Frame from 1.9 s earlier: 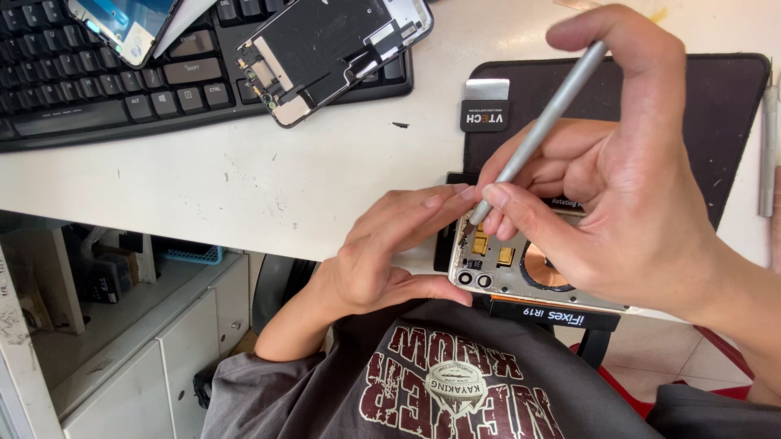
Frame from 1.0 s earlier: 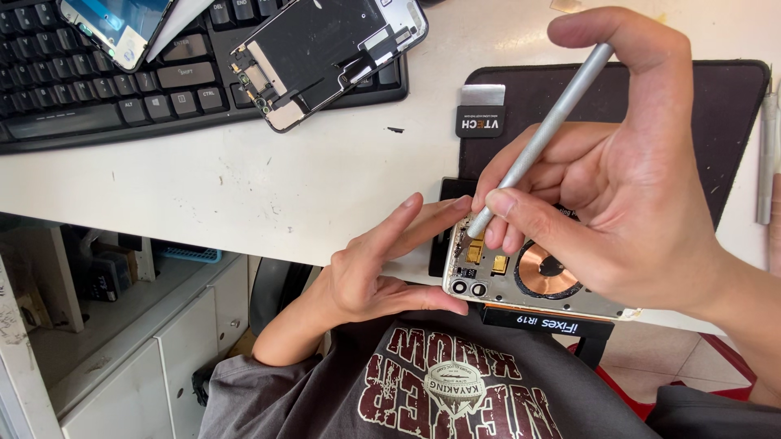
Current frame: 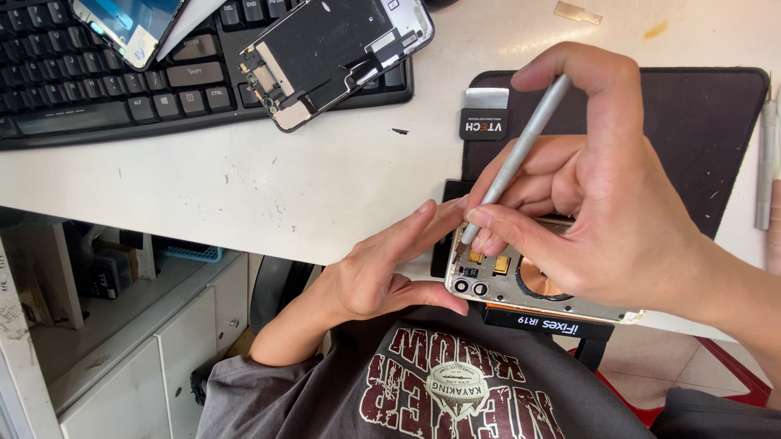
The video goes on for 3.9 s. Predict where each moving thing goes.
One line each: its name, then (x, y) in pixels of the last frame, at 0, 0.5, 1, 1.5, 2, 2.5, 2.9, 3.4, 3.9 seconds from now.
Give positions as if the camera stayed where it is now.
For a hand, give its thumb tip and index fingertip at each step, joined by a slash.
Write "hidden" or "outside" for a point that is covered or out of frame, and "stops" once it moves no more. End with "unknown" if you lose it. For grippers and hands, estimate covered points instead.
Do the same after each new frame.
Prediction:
silver craft knife: (514, 162) (491, 185) (519, 157) (510, 170) (505, 175) (507, 170) (507, 175) (498, 191) (505, 191)
right hand: (493, 209)/(529, 94) (474, 226)/(501, 97) (491, 208)/(537, 74) (489, 223)/(524, 87) (488, 223)/(519, 100) (489, 226)/(521, 81) (488, 222)/(526, 89) (482, 240)/(509, 110) (490, 239)/(521, 117)

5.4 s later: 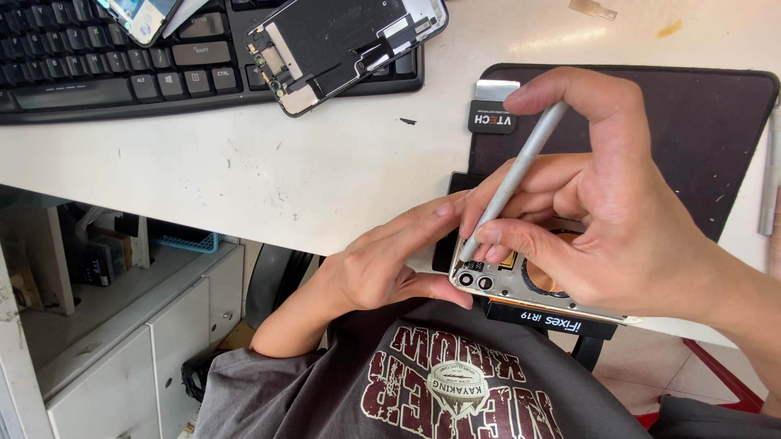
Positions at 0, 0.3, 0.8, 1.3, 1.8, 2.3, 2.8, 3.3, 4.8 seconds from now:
silver craft knife: (510, 184) (502, 178) (494, 184) (533, 154) (658, 221) (705, 259) (705, 254) (700, 255) (667, 324)
phone housing with copper coil: (545, 263) (547, 263) (544, 264) (552, 263) (556, 265) (556, 265) (556, 265) (556, 265) (576, 265)
left hand: (465, 305)/(450, 203) (465, 304)/(450, 201) (462, 306)/(448, 203) (471, 302)/(448, 222) (433, 273)/(456, 270) (435, 279)/(456, 274) (435, 272)/(451, 269) (442, 272)/(445, 264) (491, 307)/(473, 213)
right hand: (497, 230)/(521, 111) (495, 225)/(509, 101) (487, 229)/(491, 103) (515, 207)/(557, 60) (621, 248)/(741, 123) (641, 267)/(629, 254) (644, 261)/outside (642, 267)/(650, 239) (557, 304)/(575, 271)

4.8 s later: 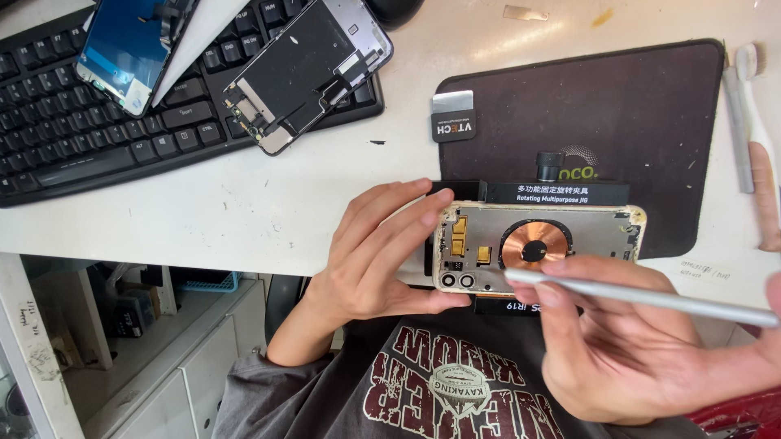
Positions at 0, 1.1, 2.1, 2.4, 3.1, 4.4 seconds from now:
silver craft knife: (637, 296) (582, 235) (627, 288) (611, 275) (640, 291) (675, 242)
left hand: (469, 300)/(430, 214) (463, 307)/(435, 212) (471, 301)/(456, 230) (474, 302)/(451, 226) (472, 291)/(465, 257) (500, 331)/(477, 201)
right hand: (533, 290)/(546, 257) (526, 236)/(650, 183) (529, 257)/(651, 211) (545, 262)/(682, 233) (571, 264)/(706, 246) (659, 220)/(729, 235)

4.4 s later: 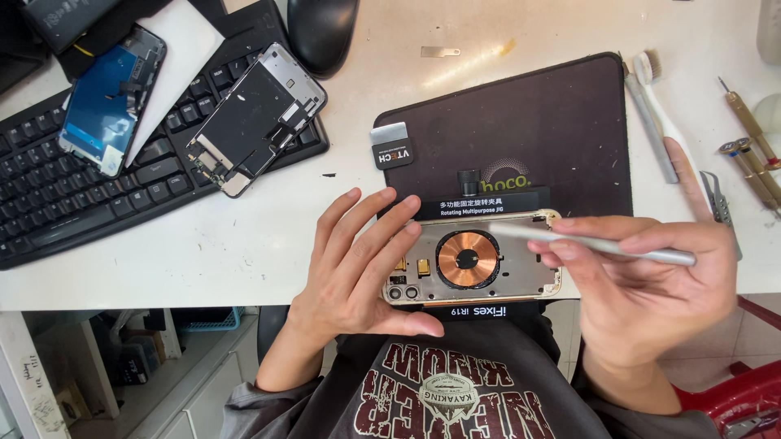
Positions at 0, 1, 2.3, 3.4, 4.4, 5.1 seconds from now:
silver craft knife: (588, 243) (549, 245) (550, 260) (513, 362) (475, 150) (477, 155)
left hand: (451, 339)/(414, 223) (444, 344)/(402, 218) (429, 342)/(399, 216) (423, 313)/(398, 213) (424, 320)/(398, 217) (413, 308)/(397, 209)
right hand: (572, 224)/(630, 232) (575, 273)/(561, 235) (608, 298)/(537, 241) (511, 333)/(507, 307) (469, 187)/(458, 181) (456, 177)/(464, 169)

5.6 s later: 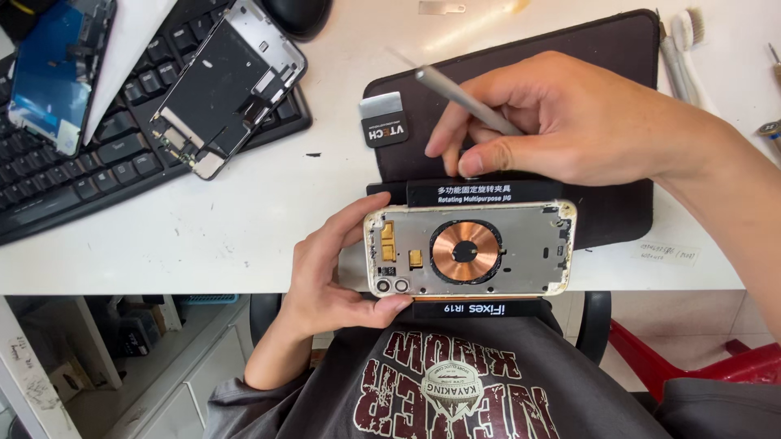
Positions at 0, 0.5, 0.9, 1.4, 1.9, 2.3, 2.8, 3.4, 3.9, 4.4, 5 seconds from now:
silver craft knife: (470, 104) (478, 117) (464, 128) (447, 125) (511, 228) (508, 234) (520, 237) (518, 240) (616, 258) (601, 222) (593, 225)
left hand: (405, 300)/(379, 197) (409, 299)/(379, 196) (408, 307)/(385, 197) (416, 334)/(389, 194) (434, 337)/(395, 209) (426, 333)/(380, 212) (417, 334)/(384, 196) (413, 318)/(390, 195) (415, 311)/(386, 199) (416, 311)/(391, 204) (420, 303)/(386, 191)
right hand: (457, 168)/(436, 152) (473, 158)/(481, 153) (465, 157)/(504, 149) (452, 157)/(501, 135) (539, 252)/(519, 219) (536, 260)/(516, 226) (557, 280)/(511, 222) (596, 290)/(523, 231) (595, 235)/(616, 208) (561, 234)/(582, 208) (560, 223)/(582, 208)

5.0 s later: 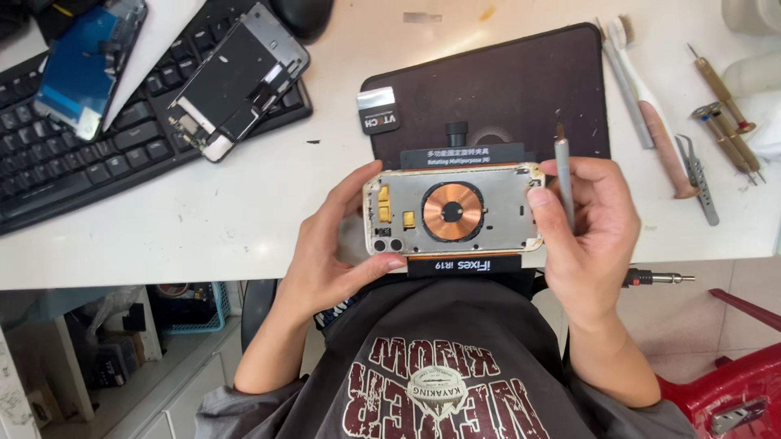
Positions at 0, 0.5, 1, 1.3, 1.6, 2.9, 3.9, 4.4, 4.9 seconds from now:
silver craft knife: (565, 183) (621, 301) (519, 69) (459, 87) (453, 85) (444, 79) (447, 76) (437, 99) (433, 97)
phone housing with copper coil: (454, 211) (460, 219) (460, 219) (447, 226) (452, 223) (450, 209) stops
black iFixes phone clamp jig: (458, 265) (446, 281) (496, 257) (448, 283) (454, 284) (458, 264) (472, 267) stops
left hand: (412, 264)/(377, 161) (394, 292)/(348, 177) (436, 333)/(386, 316) (416, 300)/(441, 285) (420, 294)/(449, 283) (414, 295)/(433, 255) (434, 296)/(452, 248) (429, 299)/(450, 248) (432, 288)/(449, 245)
right hand: (536, 184)/(555, 169) (584, 272)/(560, 284) (493, 107)/(528, 95) (453, 133)/(476, 134) (451, 143)/(450, 139) (435, 130)/(455, 125) (444, 133)/(427, 134) (441, 127)/(472, 124) (439, 135)/(443, 135)

